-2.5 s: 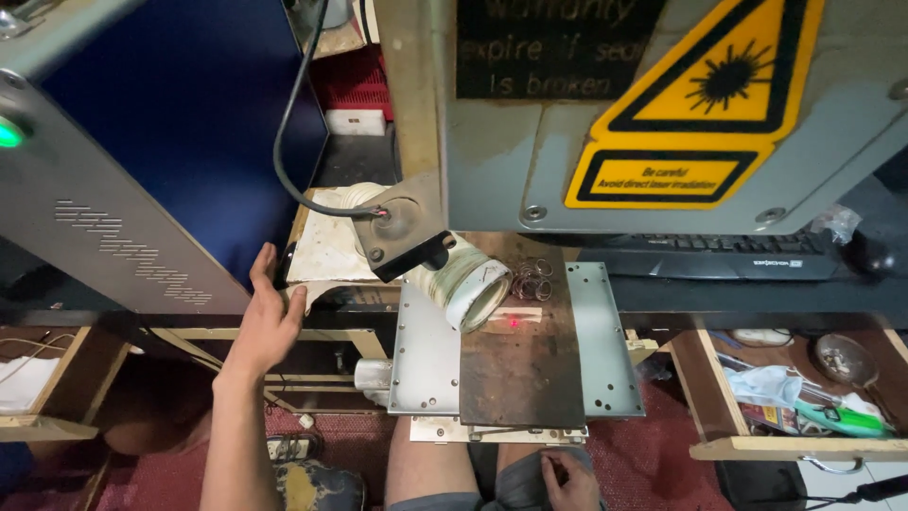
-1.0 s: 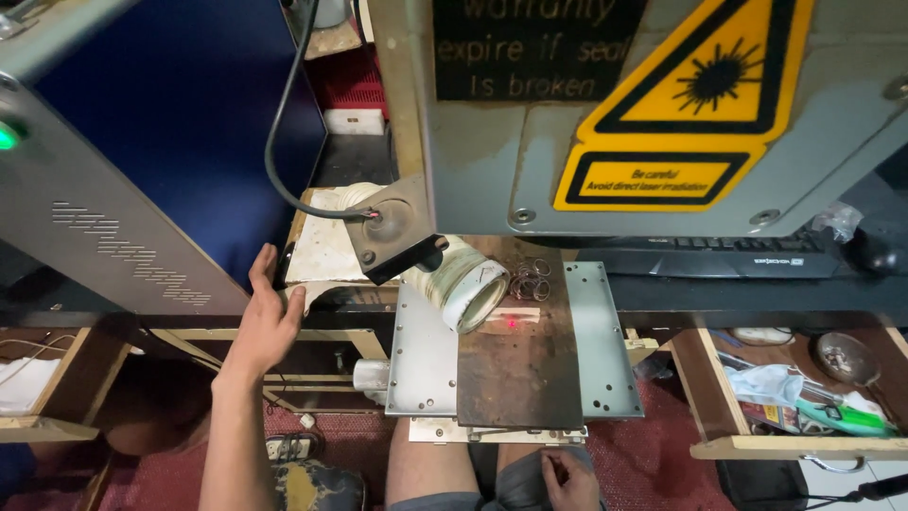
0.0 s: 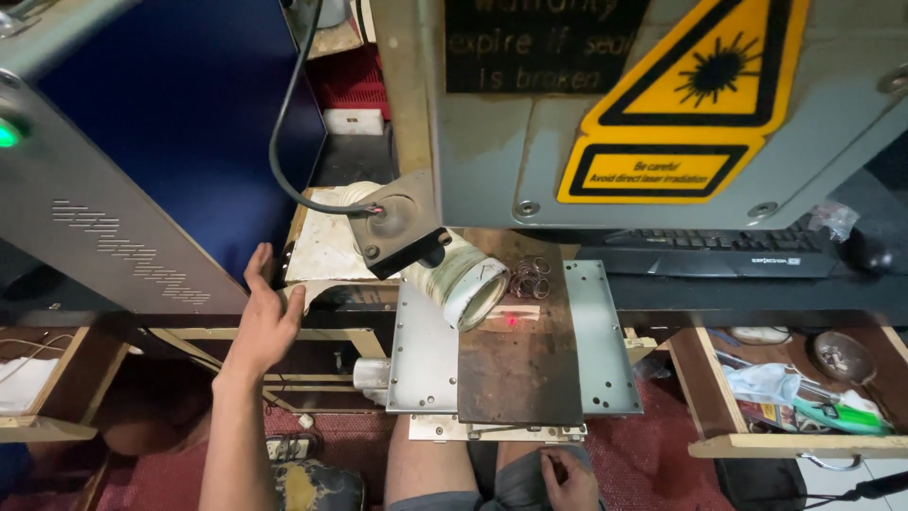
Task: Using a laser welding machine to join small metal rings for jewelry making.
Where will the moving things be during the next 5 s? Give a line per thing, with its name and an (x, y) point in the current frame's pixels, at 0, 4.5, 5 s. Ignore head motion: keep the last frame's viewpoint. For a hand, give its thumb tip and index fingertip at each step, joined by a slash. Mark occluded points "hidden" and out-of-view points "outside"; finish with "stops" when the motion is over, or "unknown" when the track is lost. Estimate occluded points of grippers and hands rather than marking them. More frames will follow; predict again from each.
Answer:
wooden desk drawer with metal handle: (799, 396) (790, 356) (774, 347)
right hand: (546, 456)/(543, 454) (735, 378)/(761, 376) (695, 381)/(725, 377)

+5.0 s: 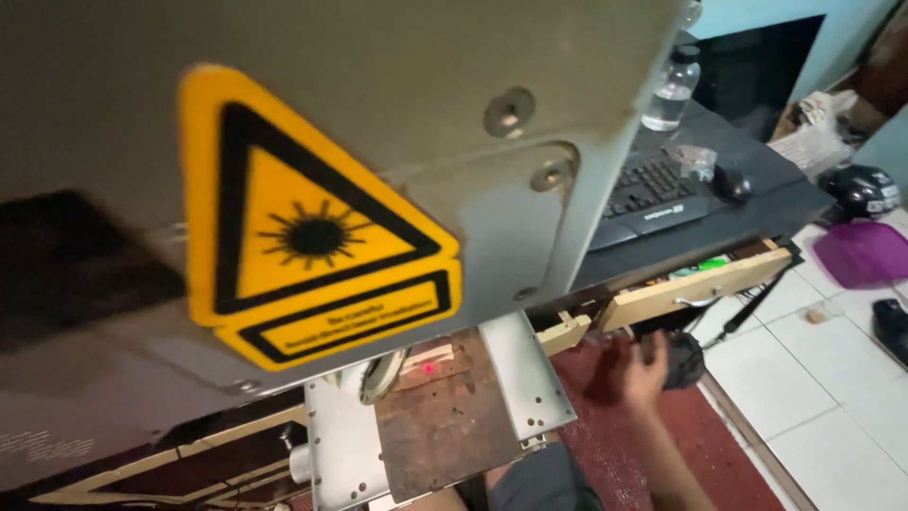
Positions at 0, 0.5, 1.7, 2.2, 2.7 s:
clear plastic bag of rings: hidden outside (500, 486) stops
right hand: (631, 346)/(654, 333) (562, 443)/(554, 425) (500, 476)/(489, 490) stops

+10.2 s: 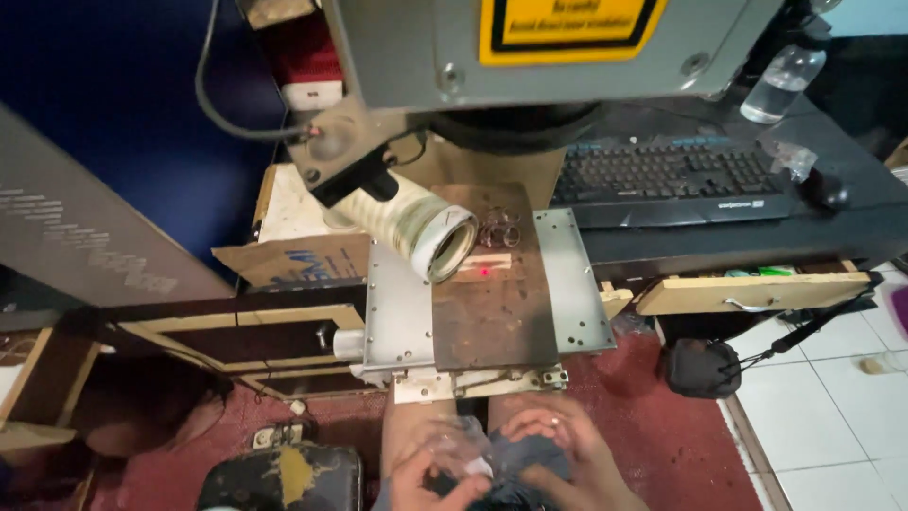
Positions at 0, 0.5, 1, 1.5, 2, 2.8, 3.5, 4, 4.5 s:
clear plastic bag of rings: (457, 451) (477, 423) (495, 412) (492, 420) (480, 430) (488, 417) (489, 418) (499, 415) (504, 421)
small white paper slip: (478, 466) (502, 427) (508, 418) (499, 424) (493, 432) (495, 427) (492, 416) (472, 423) (446, 432)
left hand: (493, 476)/(473, 448) (496, 479)/(464, 408) (455, 448)/(439, 409) (464, 432)/(446, 433) (480, 461)/(449, 437) (487, 438)/(469, 424) (493, 450)/(487, 422) (468, 435)/(460, 399) (441, 422)/(422, 419)
right hand: (519, 469)/(527, 400) (508, 432)/(506, 411) (518, 418)/(519, 402) (512, 421)/(518, 407) (504, 431)/(508, 415) (507, 428)/(513, 413) (512, 425)/(524, 414) (518, 428)/(527, 413) (526, 431)/(535, 409)

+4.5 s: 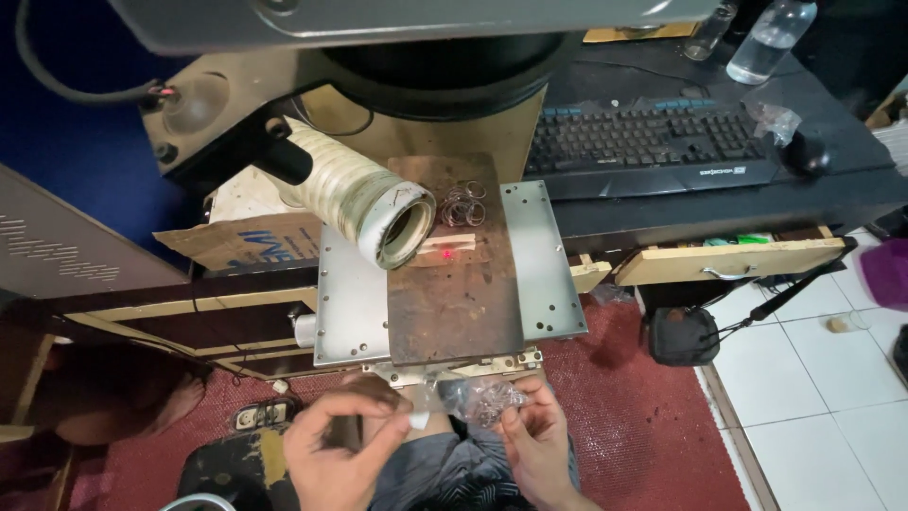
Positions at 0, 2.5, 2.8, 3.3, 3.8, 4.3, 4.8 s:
clear plastic bag of rings: (482, 402) (425, 423) (461, 434) (475, 423) (450, 431) (457, 423) (463, 415)
small white paper slip: (418, 420) hidden (580, 148) stops
left hand: (410, 414)/(389, 412) (384, 459)/(382, 436) (487, 491)/(417, 442) outside/(437, 419) (392, 437)/(367, 411) (389, 376)/(433, 354) (420, 381)/(455, 366)
right hand: (504, 411)/(513, 388) (675, 159)/(689, 142) (587, 482)/(593, 409) (471, 472)/(471, 451) (476, 470)/(484, 408) (489, 435)/(478, 380) (491, 425)/(501, 369)

